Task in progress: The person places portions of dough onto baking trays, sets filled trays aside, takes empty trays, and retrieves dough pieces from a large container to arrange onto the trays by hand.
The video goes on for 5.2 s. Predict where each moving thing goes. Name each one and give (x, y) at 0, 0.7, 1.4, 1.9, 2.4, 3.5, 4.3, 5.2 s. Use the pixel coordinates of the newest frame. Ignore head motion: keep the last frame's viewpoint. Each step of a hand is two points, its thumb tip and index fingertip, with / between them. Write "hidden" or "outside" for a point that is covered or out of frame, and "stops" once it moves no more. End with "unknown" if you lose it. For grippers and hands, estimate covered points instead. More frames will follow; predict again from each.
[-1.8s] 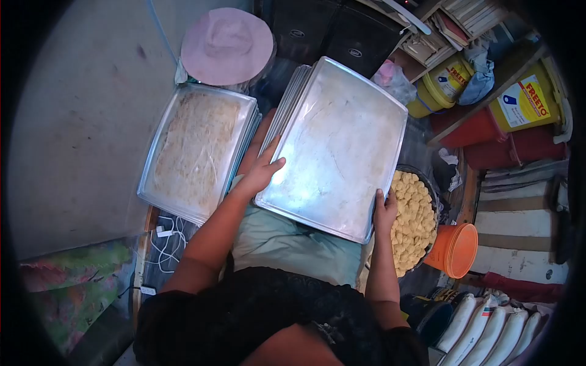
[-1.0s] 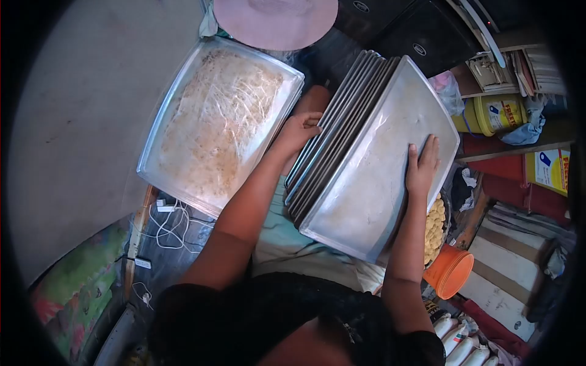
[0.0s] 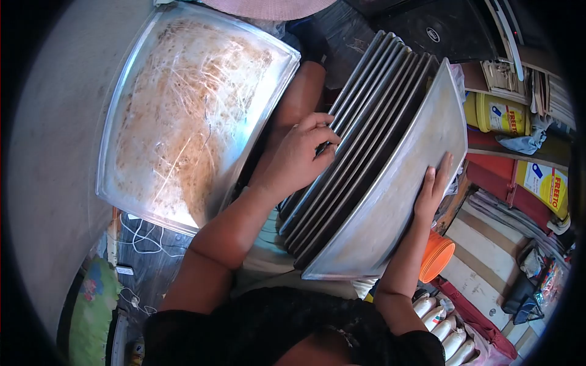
stack of metal baking trays: (385, 169) (383, 169) (383, 169) (384, 169) (386, 171) (394, 160) stops
left hand: (333, 152)/(338, 143) (321, 136)/(328, 130) (331, 143)/(325, 132) (345, 149)/(337, 122) (349, 166)/(362, 153) (435, 252)/(438, 239) (397, 232)/(408, 212) (409, 231)/(407, 215)

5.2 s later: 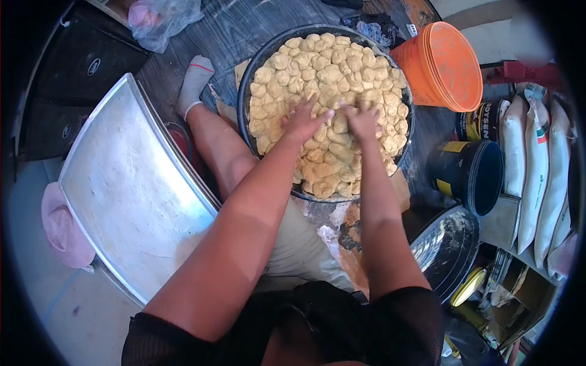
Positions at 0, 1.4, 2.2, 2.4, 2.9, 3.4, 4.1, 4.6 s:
stack of metal baking trays: (133, 188) (133, 188) (133, 188) (154, 206) (141, 211) (143, 208) (140, 220) (140, 221)
bunch of yellow dough pieces: (334, 117) (340, 95) (124, 286) (116, 292) stops
left hand: (332, 113)/(313, 99) (328, 114)/(325, 73) (134, 294)/(95, 275) (110, 268)/(99, 248) (114, 276)/(105, 242) (109, 266)/(110, 238) (106, 263)/(111, 238) (84, 245)/(76, 229)
right hand: (340, 105)/(360, 98) (344, 109)/(352, 70) (145, 289)/(100, 248) (171, 163)/(179, 134) (133, 173)/(147, 164) (137, 167)/(148, 160) (117, 176)/(128, 146) (80, 215)/(81, 198)

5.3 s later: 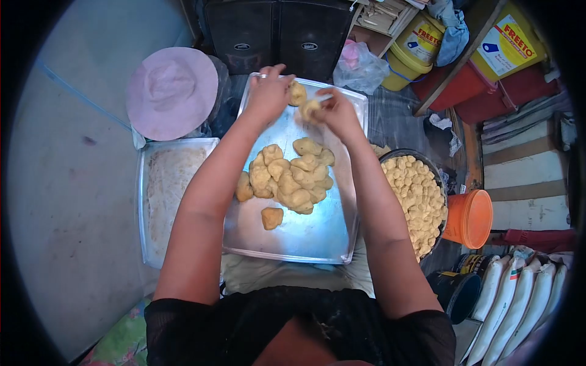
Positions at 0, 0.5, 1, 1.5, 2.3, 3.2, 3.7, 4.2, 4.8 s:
left hand: (287, 90)/(293, 80) (320, 109)/(317, 102) (285, 159)/(282, 147) (267, 122)/(267, 110) (267, 124)/(266, 110) (290, 140)/(288, 120) (272, 129)/(267, 112) (273, 178)/(270, 172) (293, 167)/(297, 156)
right hand: (309, 112)/(313, 100) (323, 142)/(320, 132) (324, 134)/(328, 119) (288, 136)/(291, 128) (328, 165)/(326, 150) (310, 147)/(311, 125) (339, 150)/(347, 129) (328, 174)/(328, 167) (315, 180)/(322, 155)

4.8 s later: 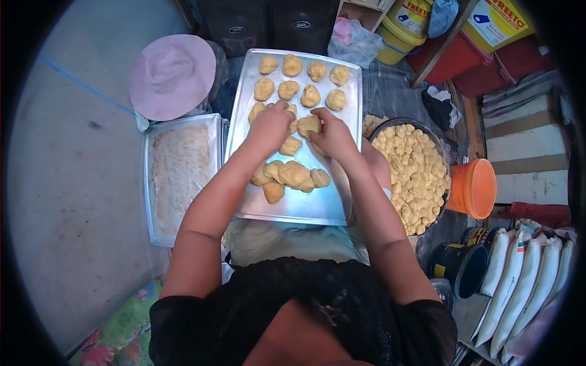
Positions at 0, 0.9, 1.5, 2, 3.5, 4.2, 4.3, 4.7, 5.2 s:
bunch of yellow dough pieces: (289, 176) (289, 176) (279, 181) (275, 191) (310, 192) (425, 185) hidden hidden hidden
left hand: (289, 127)/(292, 117) (296, 125)/(298, 109) (262, 182)/(256, 164) (254, 161)/(251, 145) (274, 219)/(272, 202) (269, 205)/(269, 192) (264, 208)/(266, 194) (298, 206)/(292, 197) (313, 136)/(315, 124)
right hand: (310, 137)/(315, 114) (313, 134)/(319, 115) (294, 170)/(293, 154) (278, 185)/(283, 167) (318, 203)/(311, 180) (402, 186)/(409, 171) (382, 189)/(385, 172) (318, 197)/(323, 187) (328, 135)/(330, 119)

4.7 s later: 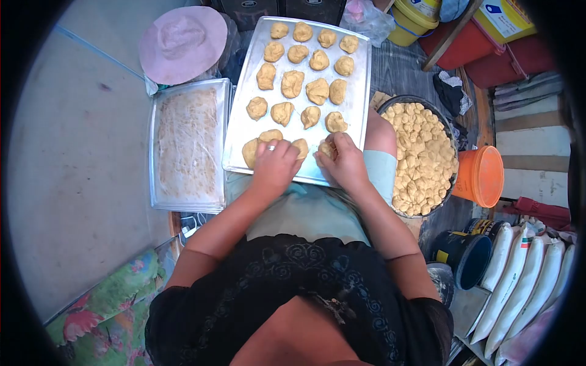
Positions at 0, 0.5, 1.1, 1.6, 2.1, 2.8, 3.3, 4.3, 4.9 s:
left hand: (300, 162)/(296, 152) (319, 93)/(322, 82) (271, 147)/(271, 133) (253, 153)/(245, 135) (275, 126)/(275, 114) (297, 163)/(298, 149) (257, 141)/(255, 129) (229, 205)/(221, 183) (396, 164)/(405, 137)
right hand: (321, 151)/(327, 142) (335, 95)/(337, 80) (309, 148)/(307, 133) (280, 146)/(270, 141) (310, 120)/(304, 103) (319, 164)/(321, 142) (334, 134)/(337, 111) (312, 115)/(322, 86) (452, 128)/(459, 130)

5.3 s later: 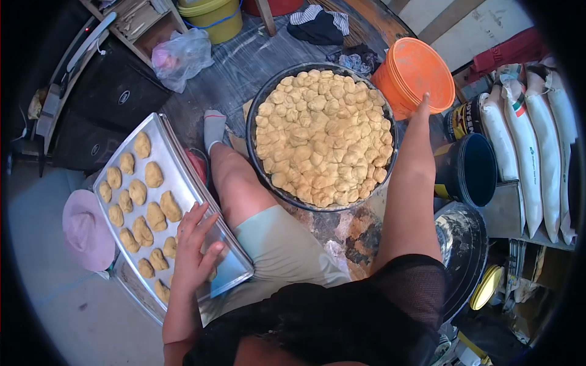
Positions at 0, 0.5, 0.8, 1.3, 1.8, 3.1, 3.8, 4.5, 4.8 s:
stack of metal baking trays: (165, 220) (161, 213) (160, 218) (163, 218) (167, 217) (166, 193) (162, 198) (176, 195) (173, 195)
orange plastic bucket: (414, 79) (422, 88) (420, 76) (419, 83) stops
left hand: (224, 245)/(216, 216) (170, 243)/(159, 221) (144, 253)/(136, 234) (138, 258)/(130, 244) (126, 262)/(134, 249) (143, 254)/(148, 237) (141, 253)/(153, 241) (91, 158)/(102, 165) (101, 162)/(118, 167)
right hand: (421, 95)/(419, 105) (412, 113)/(410, 108) (416, 111)/(417, 106) (428, 98)/(424, 97) (189, 189)/(195, 178) (160, 165)/(169, 167) (217, 234)/(230, 218) (213, 236)/(205, 223) (210, 233)/(205, 220)

